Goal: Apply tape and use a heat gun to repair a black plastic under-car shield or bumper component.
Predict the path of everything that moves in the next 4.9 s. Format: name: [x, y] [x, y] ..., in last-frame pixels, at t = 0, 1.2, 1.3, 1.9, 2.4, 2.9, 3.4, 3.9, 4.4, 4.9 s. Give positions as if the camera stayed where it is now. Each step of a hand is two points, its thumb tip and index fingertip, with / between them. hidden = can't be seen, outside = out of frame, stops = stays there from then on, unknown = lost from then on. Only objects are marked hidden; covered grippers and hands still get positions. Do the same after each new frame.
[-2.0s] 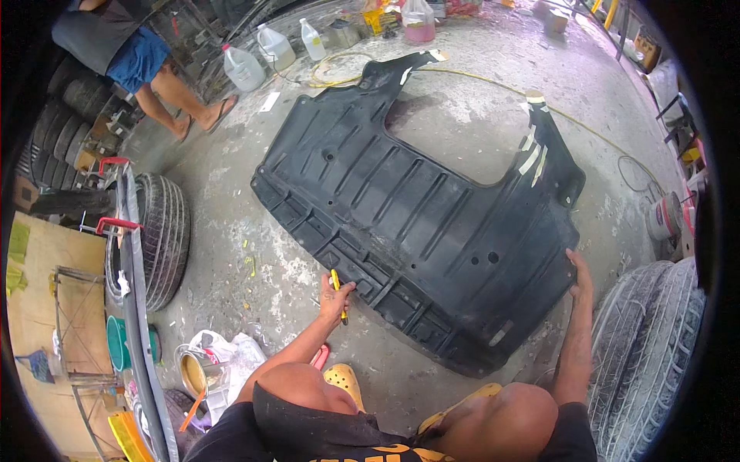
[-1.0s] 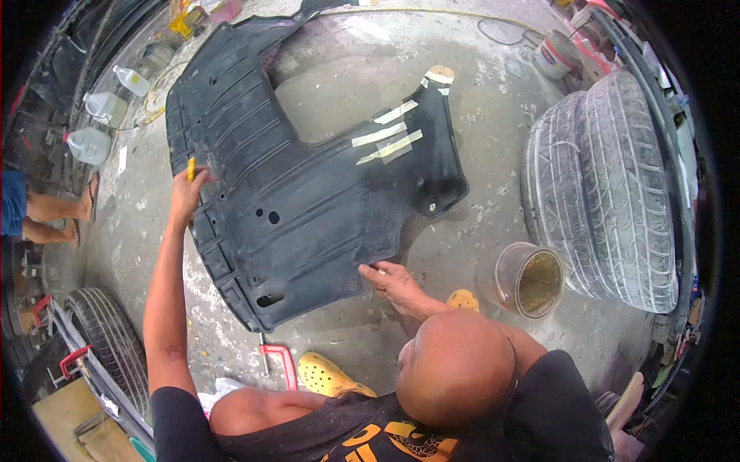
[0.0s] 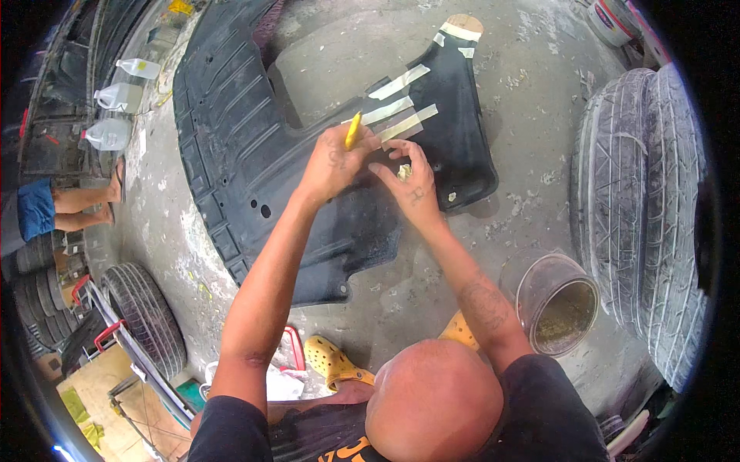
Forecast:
yellow utility knife: [351, 133] [342, 121] [365, 110] [381, 111] [260, 175] [317, 137] [340, 76] [320, 111] [385, 46] [387, 66]
crumpled masking tape wad: [404, 172] [468, 128] [454, 140] [436, 118] [399, 72] [394, 70] [420, 60] [474, 6] [506, 49] [471, 62]
masking tape strip: [387, 111] [387, 111] [387, 111] [406, 114] [289, 155] hidden hidden hidden [420, 40] hidden
masking tape strip: [399, 82] [399, 82] [399, 82] [399, 82] [399, 82] [382, 88] [404, 79] hidden hidden hidden
left hand: [375, 141]/[370, 143] [359, 124]/[352, 114] [377, 115]/[368, 104] [399, 117]/[394, 111] [268, 143]/[271, 146] [334, 113]/[329, 120] [368, 88]/[355, 90] [356, 130]/[333, 110] [423, 23]/[435, 17] [439, 47]/[410, 22]
right hand: [375, 166]/[393, 144] [482, 109]/[459, 104] [462, 124]/[439, 122] [410, 116]/[418, 94] [390, 93]/[386, 70] [399, 89]/[400, 69] [413, 67]/[420, 51] outside [506, 55]/[493, 45] [461, 29]/[449, 35]

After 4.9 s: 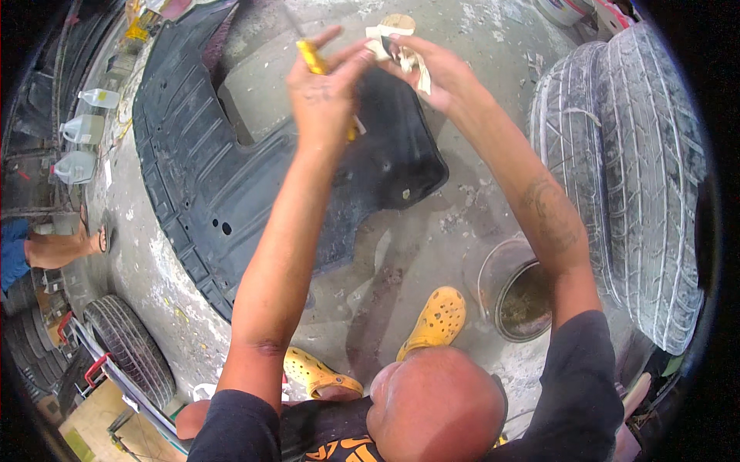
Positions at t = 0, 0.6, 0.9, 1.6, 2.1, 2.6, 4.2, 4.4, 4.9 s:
black plastic under-car shield: [252, 187] [252, 187] [252, 187] [252, 187] [252, 187] [252, 187] [252, 187] [252, 187] [294, 202]
yellow utility knife: [323, 79] [294, 262] [272, 317] [307, 441] outside outside [394, 326] [411, 327] [395, 362]
crumpled masking tape wad: [409, 62] [519, 138] [587, 284] [359, 422] outside outside [466, 326] stops
left hand: [370, 54]/[343, 32] [304, 277]/[304, 264] [270, 330]/[277, 316] [298, 461]/[301, 438] outside outside [381, 336]/[383, 328] [403, 335]/[406, 324] [385, 353]/[385, 341]
right hand: [397, 31]/[386, 39] [490, 84]/[494, 131] [642, 248]/[620, 284] [311, 451]/[325, 450] outside outside [501, 313]/[488, 301] [486, 129]/[503, 109] [468, 133]/[471, 120]

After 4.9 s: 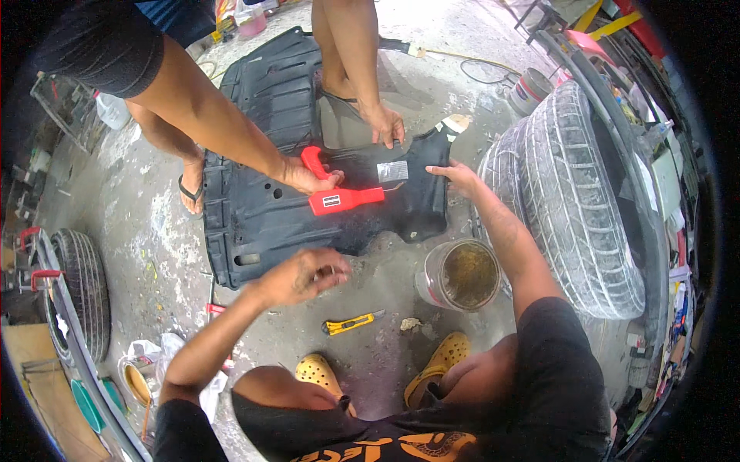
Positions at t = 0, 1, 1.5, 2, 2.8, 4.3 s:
black plastic under-car shield: [306, 173] [298, 192] [295, 189] [290, 179] [290, 178] [296, 180]
left hand: [346, 280]/[348, 272] [362, 230]/[365, 228] [357, 232]/[361, 229] stops
right hand: [427, 166]/[432, 164] [399, 169]/[401, 152] [397, 162]/[399, 154] stops

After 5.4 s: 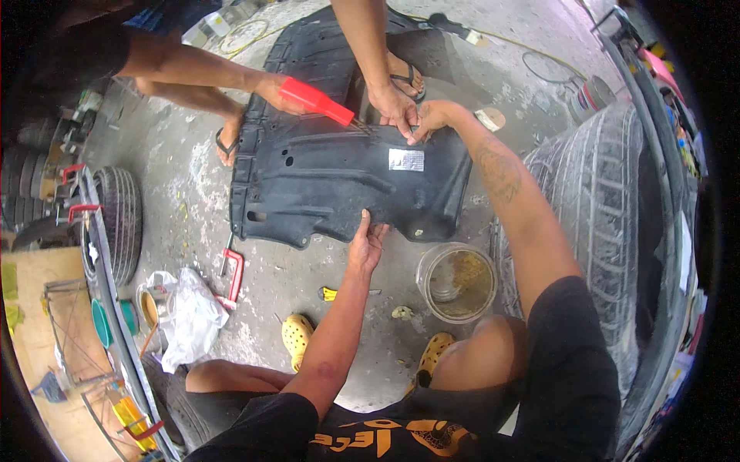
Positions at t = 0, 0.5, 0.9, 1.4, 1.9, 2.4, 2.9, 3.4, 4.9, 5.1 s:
left hand: [366, 215]/[371, 213] [378, 200]/[382, 196] [377, 202]/[378, 199] [376, 205]/[374, 201] [379, 203]/[373, 200] [379, 202]/[368, 200] [379, 202]/[370, 199] [379, 201]/[370, 199] [379, 201]/[373, 198] [371, 207]/[361, 206]
right hand: [414, 147]/[423, 134] [421, 146]/[425, 135] [420, 147]/[421, 136] [416, 149]/[423, 138] [420, 148]/[426, 138] [420, 147]/[423, 138] [419, 148]/[410, 135] [413, 149]/[408, 126] [414, 149]/[416, 143] [409, 155]/[413, 148]

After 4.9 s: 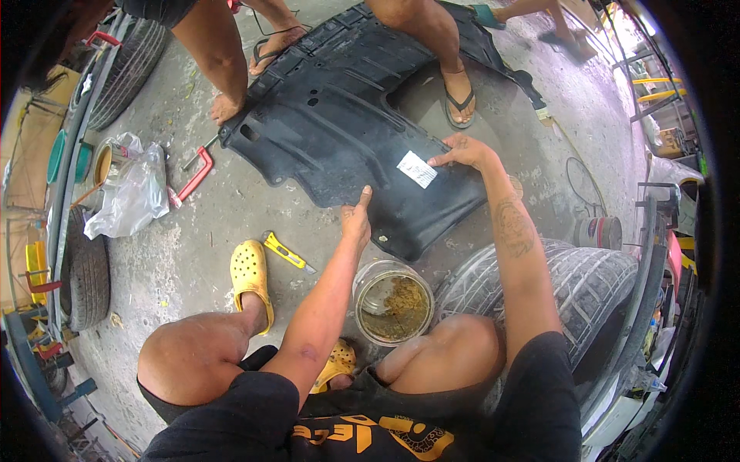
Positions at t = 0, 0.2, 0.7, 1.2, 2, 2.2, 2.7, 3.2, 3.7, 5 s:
left hand: [370, 188]/[365, 183] [359, 189]/[350, 183] [366, 193]/[359, 187] stops
right hand: [431, 166]/[436, 162] [424, 167]/[431, 164] [426, 172]/[432, 147] stops

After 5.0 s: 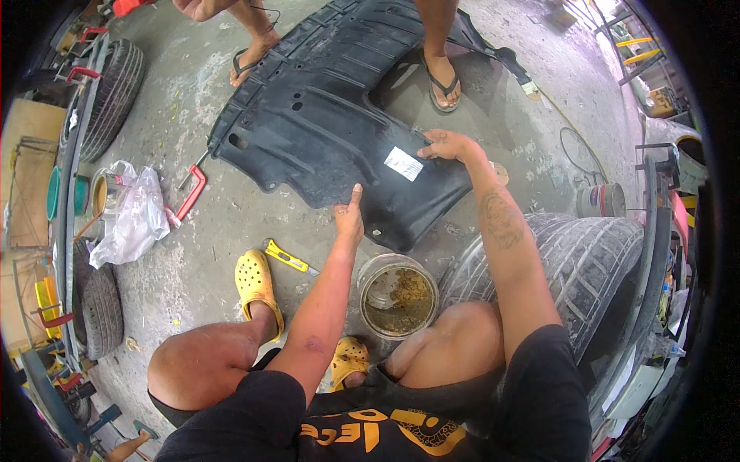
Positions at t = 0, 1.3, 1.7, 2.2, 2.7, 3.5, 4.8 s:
left hand: [357, 186]/[351, 182] [352, 184]/[351, 184] [355, 186]/[355, 189] [355, 187]/[347, 188] [358, 186]/[355, 189] [350, 187]/[345, 186] [374, 221]/[367, 208]

